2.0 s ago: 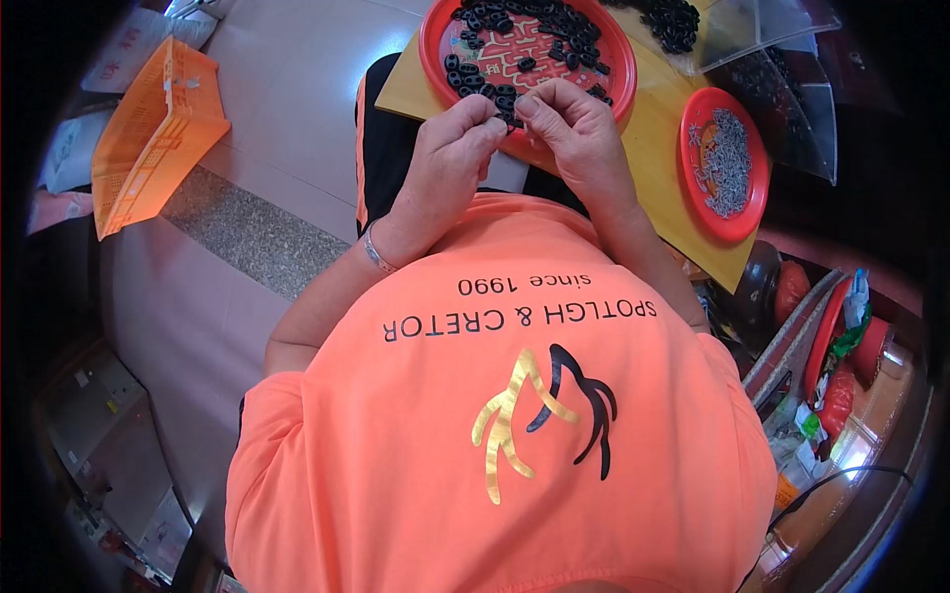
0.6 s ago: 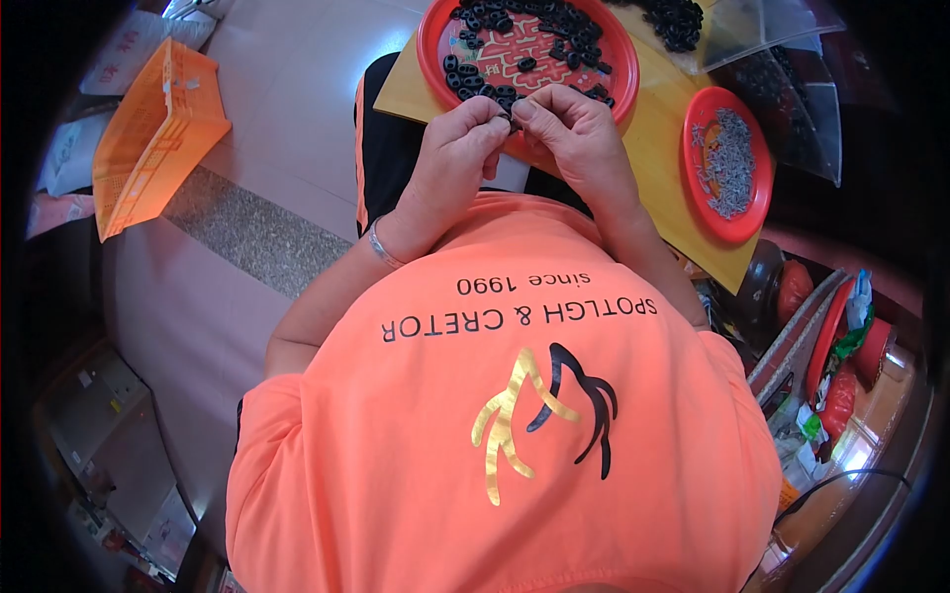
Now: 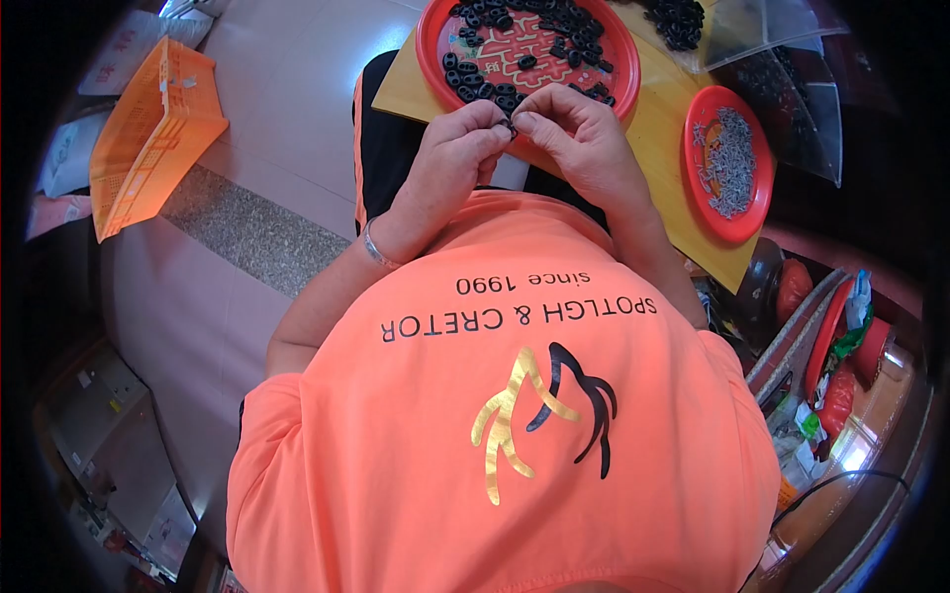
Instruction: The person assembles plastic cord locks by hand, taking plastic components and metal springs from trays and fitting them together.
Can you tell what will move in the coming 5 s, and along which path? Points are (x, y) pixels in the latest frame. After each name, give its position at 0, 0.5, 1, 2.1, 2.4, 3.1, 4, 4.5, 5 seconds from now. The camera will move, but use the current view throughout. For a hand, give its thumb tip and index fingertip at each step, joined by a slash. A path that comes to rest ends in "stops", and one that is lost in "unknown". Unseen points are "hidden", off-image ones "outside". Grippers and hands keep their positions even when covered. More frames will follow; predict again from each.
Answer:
black plastic cord lock plunger: (509, 127) (489, 125) (477, 116) (476, 114) (477, 112) (492, 123) (491, 123) (494, 115) (496, 123)
black plastic cord lock housing: (525, 61) (527, 63) (521, 66) (507, 98) (513, 97) (508, 103) (496, 115) (501, 111) (504, 121)
small metal spring: (512, 123) (494, 120) (483, 111) hidden hidden hidden hidden hidden hidden
left hand: (505, 127)/(505, 140) (482, 124)/(486, 138) (468, 119)/(475, 134) (460, 110)/(471, 130) (466, 111)/(477, 125) (481, 121)/(485, 137) (486, 123)/(491, 138) (483, 118)/(494, 129) (476, 104)/(503, 115)
right hand: (523, 117)/(517, 119) (545, 66)/(538, 53) (530, 65)/(518, 52) (522, 97)/(507, 79) (530, 99)/(511, 81) (522, 102)/(511, 89) (508, 114)/(498, 98) (508, 133)/(502, 97) (505, 141)/(503, 104)

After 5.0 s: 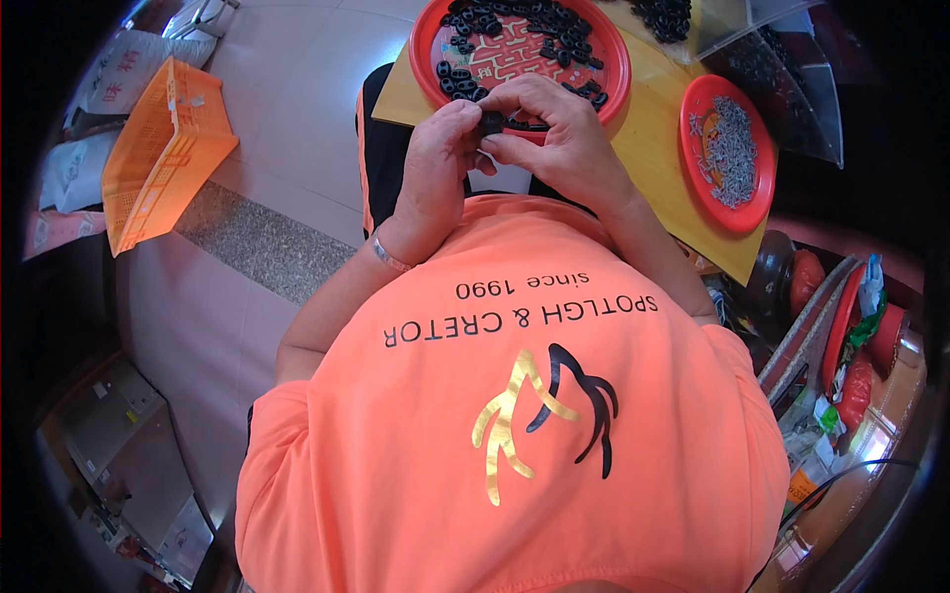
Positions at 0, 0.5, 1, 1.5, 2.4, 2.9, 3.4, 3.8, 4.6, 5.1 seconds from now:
black plastic cord lock plunger: (485, 125) (487, 124) (563, 102) (639, 88) hidden hidden hidden hidden hidden hidden
black plastic cord lock housing: (491, 122) (493, 121) (498, 127) (646, 91) hidden hidden hidden hidden hidden hidden
black plastic cord lock plunger: hidden hidden hidden hidden hidden hidden hidden (533, 105) (506, 142) (475, 124)
left hand: (465, 108)/(493, 116) (468, 112)/(493, 124) (472, 119)/(491, 144) (504, 106)/(524, 124) (492, 110)/(509, 125) (451, 102)/(475, 114) (448, 111)/(473, 122) (494, 115)/(515, 135) (500, 140)/(506, 154) (464, 119)/(470, 134)
right hand: (495, 141)/(491, 106) (489, 144)/(496, 109) (492, 140)/(499, 122) (632, 102)/(644, 86) (709, 102)/(709, 99) (685, 88)/(677, 81) (564, 86)/(571, 80) (545, 100)/(540, 100) (552, 137)/(540, 118) (591, 96)/(586, 84)

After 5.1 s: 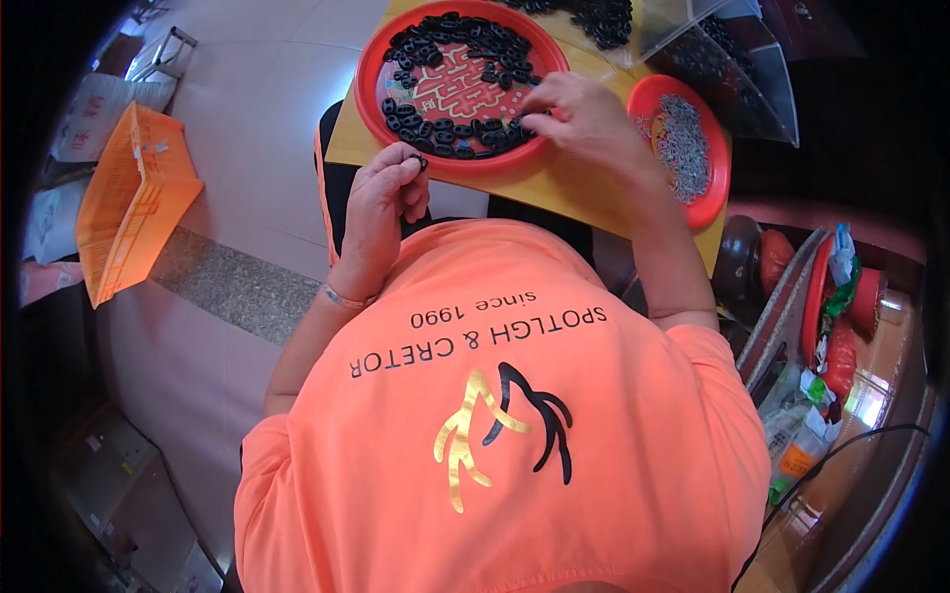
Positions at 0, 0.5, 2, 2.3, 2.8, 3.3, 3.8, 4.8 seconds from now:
black plastic cord lock plunger: (420, 162) (417, 160) (436, 164) (428, 170) (441, 176) (441, 176) (439, 180) (400, 157)
small metal spring: hidden hidden (452, 122) (426, 153) (436, 163) (439, 166) (427, 160) (403, 148)
left hand: (409, 158)/(416, 172) (408, 158)/(417, 169) (425, 165)/(432, 178) (416, 169)/(431, 179) (429, 176)/(440, 185) (430, 178)/(437, 189) (432, 180)/(444, 183) (390, 159)/(405, 167)
right hand: (532, 118)/(527, 105) (625, 93)/(624, 87) (460, 118)/(457, 136) (432, 144)/(435, 164) (437, 152)/(447, 166) (441, 151)/(449, 168) (434, 163)/(450, 169) (483, 101)/(482, 88)

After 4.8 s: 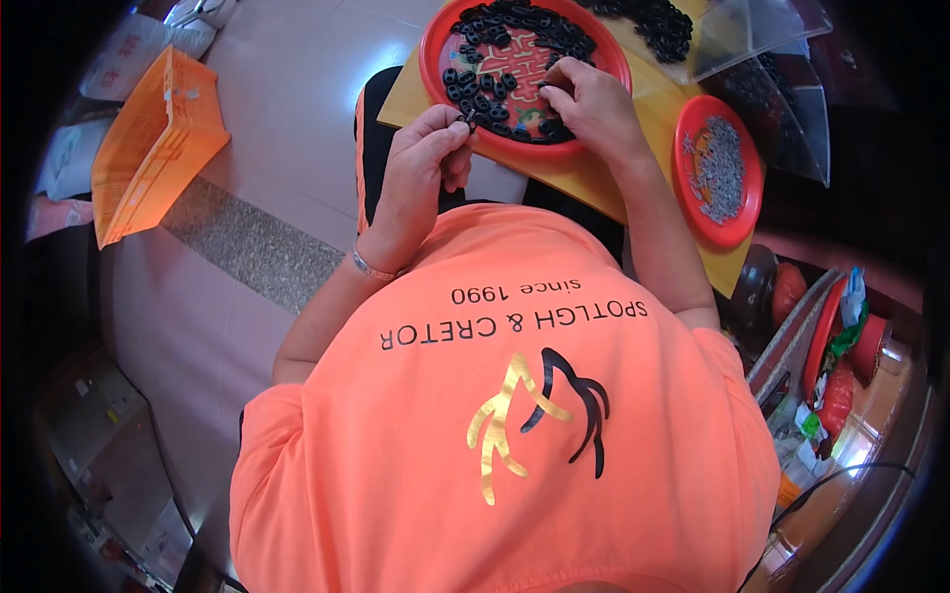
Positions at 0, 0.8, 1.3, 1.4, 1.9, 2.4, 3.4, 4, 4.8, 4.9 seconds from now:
black plastic cord lock housing: (545, 89) (496, 107) (499, 107) (499, 107) (497, 108) (478, 120) (478, 113) (490, 106) (479, 119) (478, 122)
right hand: (548, 90)/(548, 77) (511, 106)/(492, 90) (512, 109)/(493, 90) (513, 109)/(490, 90) (509, 104)/(498, 91) (493, 118)/(488, 113) (494, 118)/(482, 101) (506, 109)/(494, 94) (496, 121)/(486, 110) (494, 125)/(483, 114)

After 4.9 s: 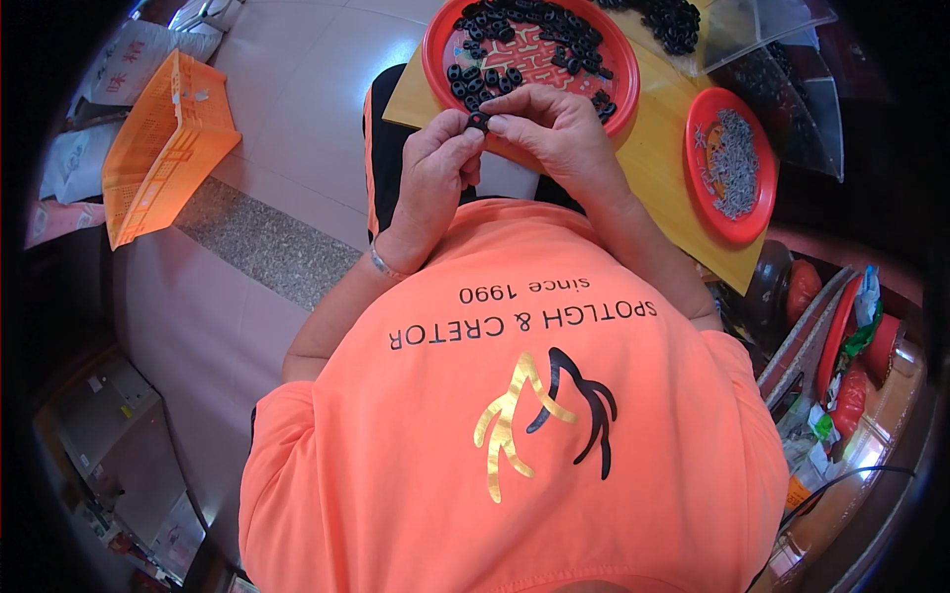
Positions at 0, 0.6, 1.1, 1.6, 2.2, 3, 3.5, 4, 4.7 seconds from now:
black plastic cord lock plunger: (478, 126) (488, 137) (485, 135) (493, 139) hidden hidden hidden hidden hidden
black plastic cord lock housing: (479, 119) (493, 134) (493, 132) (501, 140) (870, 113) hidden hidden hidden hidden
left hand: (472, 132)/(481, 145) (474, 122)/(493, 141) (468, 123)/(494, 141) (472, 129)/(486, 157) (500, 122)/(517, 137) (504, 128)/(521, 144) (492, 124)/(510, 141) (470, 131)/(491, 146) (481, 129)/(498, 145)
right hand: (496, 121)/(486, 110) (501, 139)/(487, 121) (491, 150)/(492, 125) (497, 150)/(502, 141) unknown

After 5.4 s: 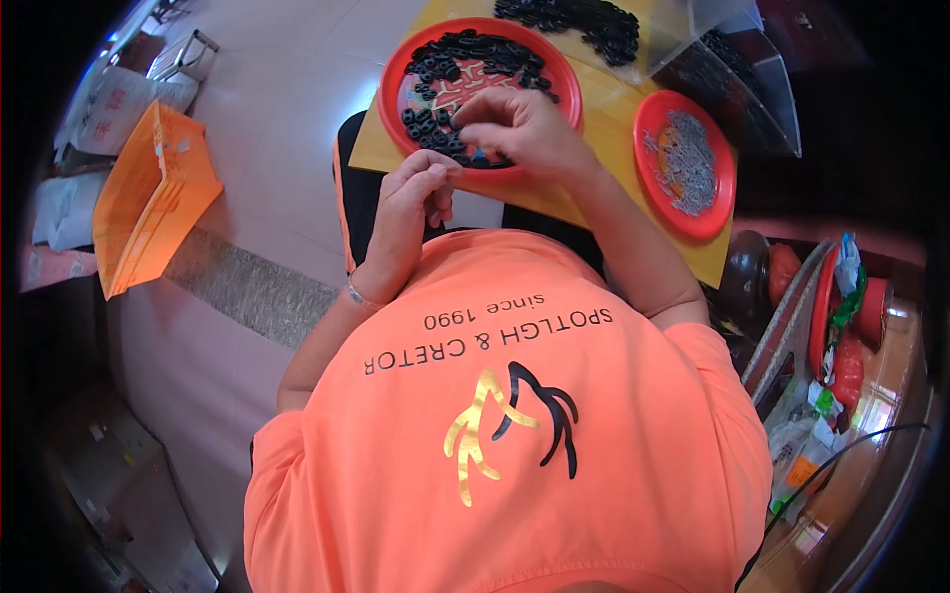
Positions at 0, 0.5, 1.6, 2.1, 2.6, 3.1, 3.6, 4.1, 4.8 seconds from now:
black plastic cord lock plunger: (456, 129) (472, 170) (469, 176) (466, 175) (462, 166) (442, 169) (450, 175) (453, 182) (431, 171)
small metal spring: hidden hidden hidden hidden (505, 117) (448, 167) (454, 166) (453, 173) (438, 163)
left hand: (434, 166)/(454, 176) (462, 166)/(473, 179) (463, 172)/(464, 184) (459, 173)/(461, 181) (454, 166)/(455, 176) (434, 171)/(442, 182) (441, 176)/(451, 185) (448, 182)/(456, 192) (426, 175)/(434, 184)
right hand: (468, 134)/(460, 127) (481, 180)/(472, 171) (657, 128)/(654, 119) (665, 130)/(660, 119) (509, 123)/(514, 141) (457, 160)/(455, 172) (457, 154)/(461, 170) (460, 168)/(468, 180) (565, 92)/(567, 88)

